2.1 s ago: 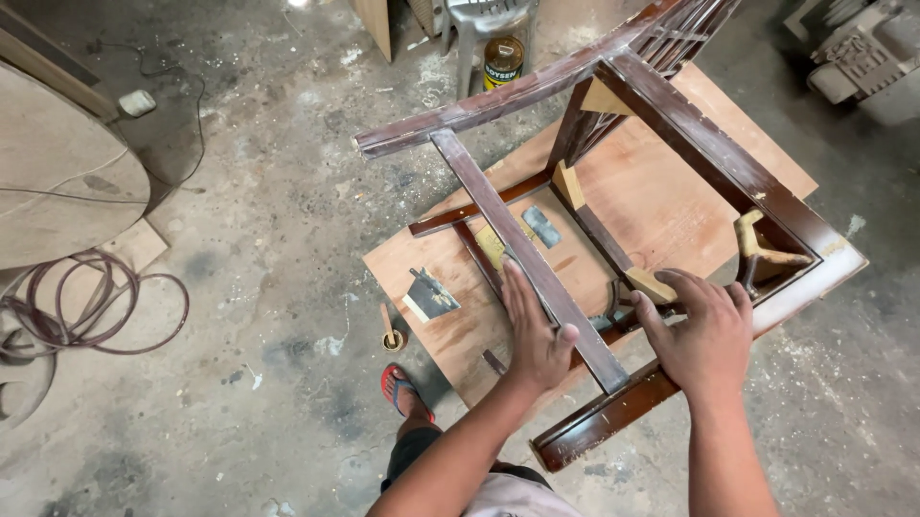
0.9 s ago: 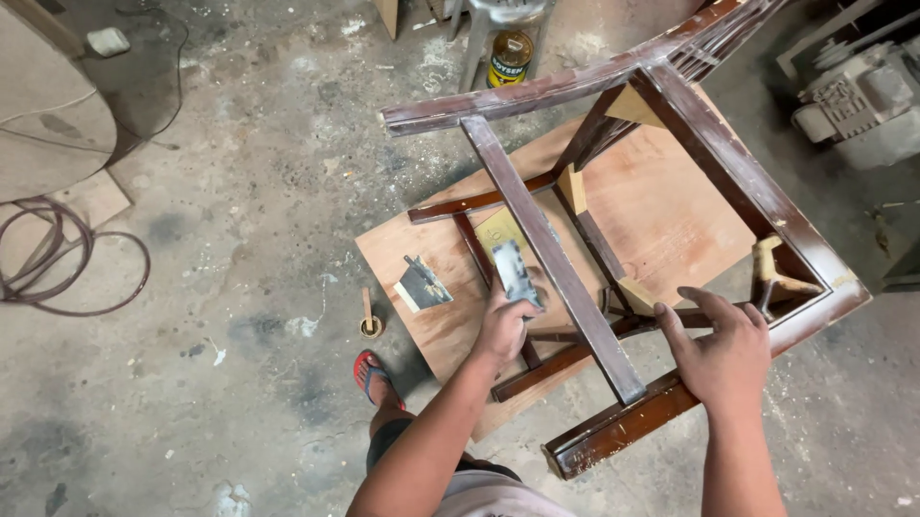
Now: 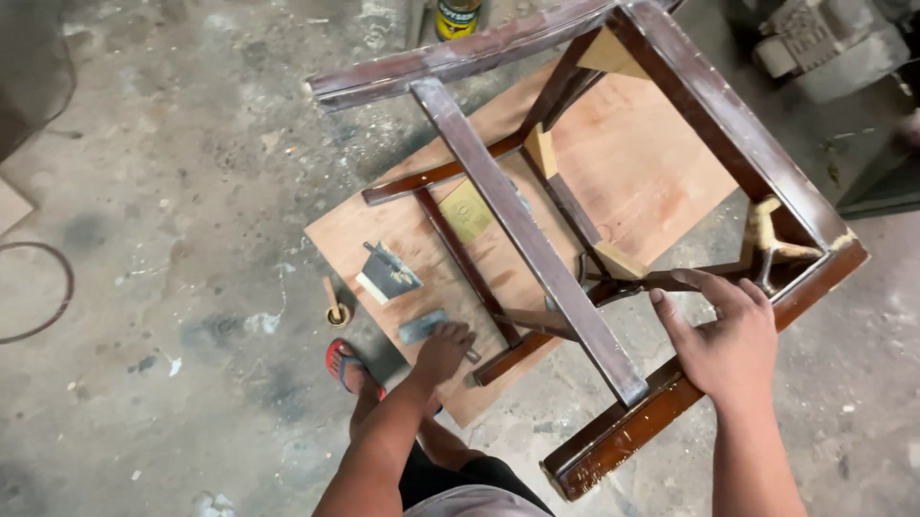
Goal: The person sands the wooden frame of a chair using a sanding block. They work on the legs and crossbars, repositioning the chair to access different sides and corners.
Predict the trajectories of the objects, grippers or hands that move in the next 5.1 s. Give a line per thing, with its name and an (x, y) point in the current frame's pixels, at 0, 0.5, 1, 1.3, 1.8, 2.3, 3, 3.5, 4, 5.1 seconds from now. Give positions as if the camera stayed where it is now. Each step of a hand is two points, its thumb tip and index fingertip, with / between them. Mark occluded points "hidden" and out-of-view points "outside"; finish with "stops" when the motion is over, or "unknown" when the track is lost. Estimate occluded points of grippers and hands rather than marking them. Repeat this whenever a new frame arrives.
small patterned sanding strip: (470, 353) (469, 313) (507, 322) (528, 290) (569, 319) (558, 296) (567, 309) (566, 304) (568, 312) (472, 353)
left hand: (463, 351)/(476, 334) (473, 320)/(482, 320) (515, 325)/(505, 324) (518, 298)/(515, 305) (547, 293)/(563, 318) (541, 283)/(551, 268) (555, 302)/(568, 292) (554, 291)/(563, 299) (560, 305)/(564, 309) (414, 350)/(409, 337)
right hand: (657, 295)/(671, 278) (653, 289)/(668, 276) (644, 298)/(663, 279) (648, 300)/(666, 281) (648, 306)/(664, 287) (649, 306)/(664, 284) (646, 302)/(660, 279) (647, 303)/(661, 277) (640, 304)/(658, 276) (653, 302)/(673, 268)

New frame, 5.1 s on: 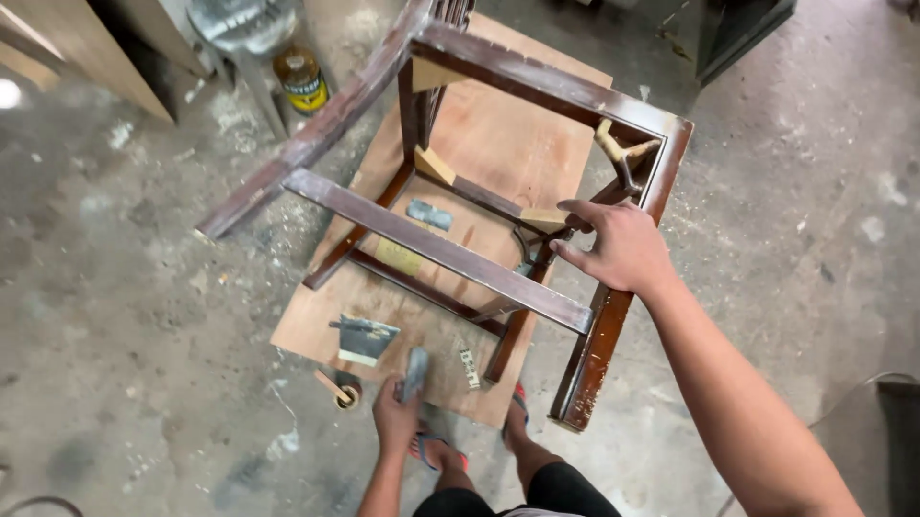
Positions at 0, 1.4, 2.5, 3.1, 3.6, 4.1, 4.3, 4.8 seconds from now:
dark wooden chair frame: (474, 194) (481, 189) (484, 192) (503, 163) (508, 154) (506, 156) (491, 163) (483, 166)
gray sandpaper block: (414, 373) (319, 211) (488, 300) (468, 230) (473, 245) (355, 184) (389, 205) (463, 239)
left hand: (418, 389)/(407, 381) (328, 203)/(293, 188) (490, 320)/(457, 290) (450, 279)/(464, 249) (453, 292)/(460, 262) (357, 223)/(366, 208) (363, 246)/(382, 222) (436, 264)/(463, 235)
right hand: (561, 245)/(562, 210) (572, 243)/(574, 213) (563, 244)/(564, 215) (570, 243)/(564, 209) (581, 238)/(572, 206) (575, 237)/(576, 199) (571, 233)/(574, 196) (628, 208)/(633, 176)

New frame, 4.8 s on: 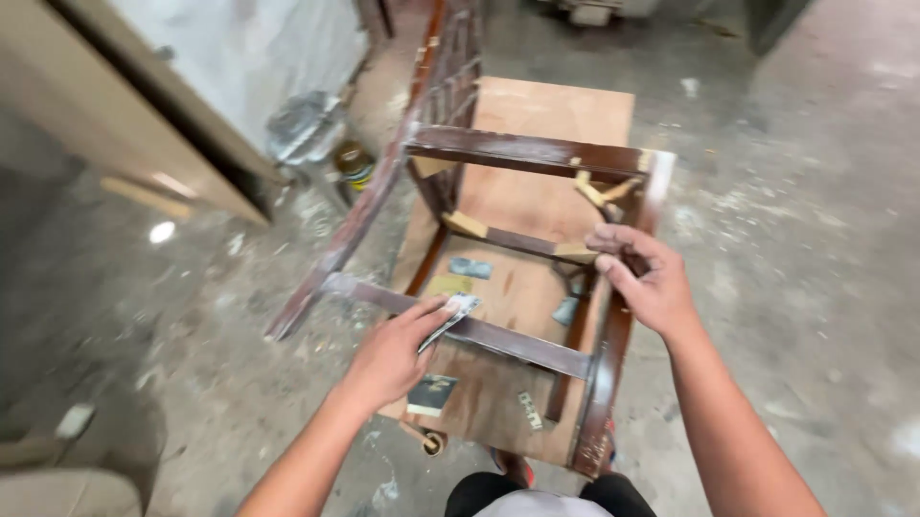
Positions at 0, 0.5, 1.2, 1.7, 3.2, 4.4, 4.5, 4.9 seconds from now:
dark wooden chair frame: (482, 230) (482, 230) (482, 230) (483, 237) (468, 241) stops
gray sandpaper block: (448, 319) (599, 402) (712, 494) (666, 461) (562, 485) (569, 486) (579, 465) (565, 491)
left hand: (432, 342)/(454, 312) (571, 402)/(571, 392) (677, 494)/(666, 490) (534, 372)/(521, 334) (542, 373)/(514, 339) (541, 373)/(510, 343) (534, 375)/(513, 348) (533, 374)/(513, 347)
right hand: (596, 263)/(595, 233) (615, 421)/(607, 391) outside/(676, 466) (643, 495)/(642, 431) (525, 500)/(568, 451) (528, 501)/(577, 449) (535, 489)/(585, 435) (534, 516)/(573, 459)

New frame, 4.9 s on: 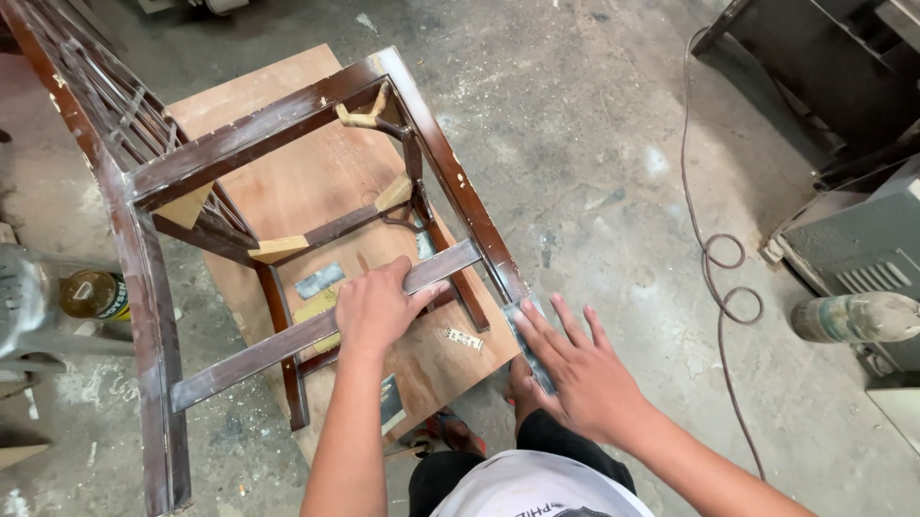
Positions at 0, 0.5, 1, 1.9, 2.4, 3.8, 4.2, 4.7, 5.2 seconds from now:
gray sandpaper block: (529, 345) (515, 303) (525, 333) (496, 284) (526, 323) (635, 329) (650, 300) (630, 319) (624, 359)
left hand: (437, 291)/(405, 288) (437, 293)/(407, 287) (432, 295)/(407, 287) (437, 294)/(409, 288) (441, 290)/(408, 287) (489, 327)/(509, 270) (499, 350)/(499, 293) (621, 344)/(605, 345) (604, 378)/(583, 389)
right hand: (526, 382)/(515, 319) (506, 345)/(501, 278) (527, 378)/(512, 307) (500, 326)/(487, 256) (524, 365)/(513, 302) (649, 335)/(622, 323) (656, 305)/(663, 300) (638, 320)/(645, 308) (639, 367)/(603, 284)

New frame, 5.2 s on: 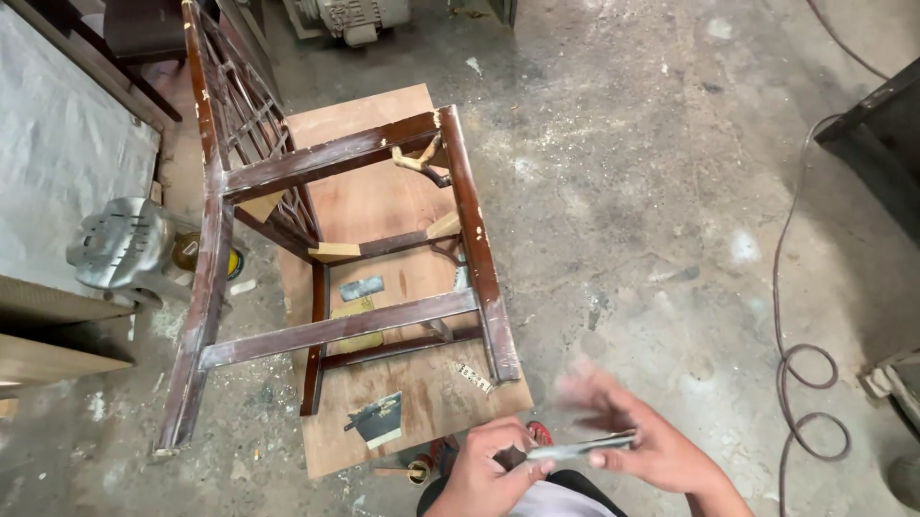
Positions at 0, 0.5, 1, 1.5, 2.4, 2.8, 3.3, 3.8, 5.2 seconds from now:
gray sandpaper block: (579, 447) (492, 346) (486, 325) (479, 285) (479, 307) (475, 292) (462, 248) stops
left hand: (554, 460)/(531, 463) (441, 333)/(420, 269) (423, 328)/(417, 305) (427, 327)/(419, 302) (429, 327)/(422, 297) stops
right hand: (589, 460)/(582, 365) (483, 382)/(494, 324) (465, 362)/(483, 304) (458, 318)/(477, 262) (455, 348)/(473, 292) (449, 328)/(468, 274) (439, 278)/(455, 230) (442, 276)/(464, 226) (431, 294)/(467, 227)

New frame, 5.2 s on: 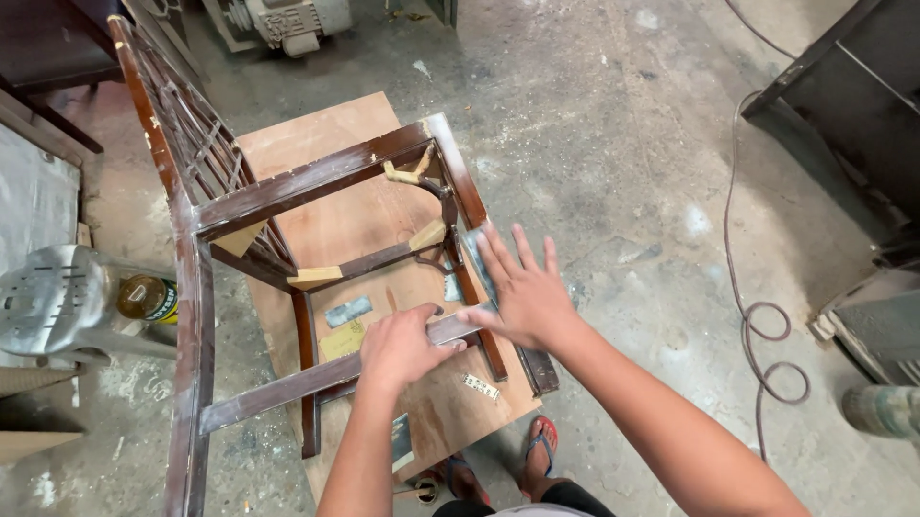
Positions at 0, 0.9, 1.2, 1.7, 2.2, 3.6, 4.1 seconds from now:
dark wooden chair frame: (328, 270) (324, 268) (321, 271) (323, 273) (319, 272) (389, 217) (389, 217)
gray sandpaper block: (479, 258) (495, 288) (489, 268) (479, 248) (482, 271) (566, 245) (593, 243)
left hand: (455, 351)/(441, 316) (451, 349)/(445, 313) (451, 352)/(444, 315) (449, 351)/(443, 316) (447, 353)/(445, 318) (587, 249)/(577, 251) (600, 262)/(590, 269)
right hand: (456, 316)/(479, 241) (467, 348)/(496, 268) (456, 327)/(493, 250) (447, 296)/(484, 227) (452, 324)/(484, 248) (586, 253)/(585, 255) (597, 244)/(610, 255)

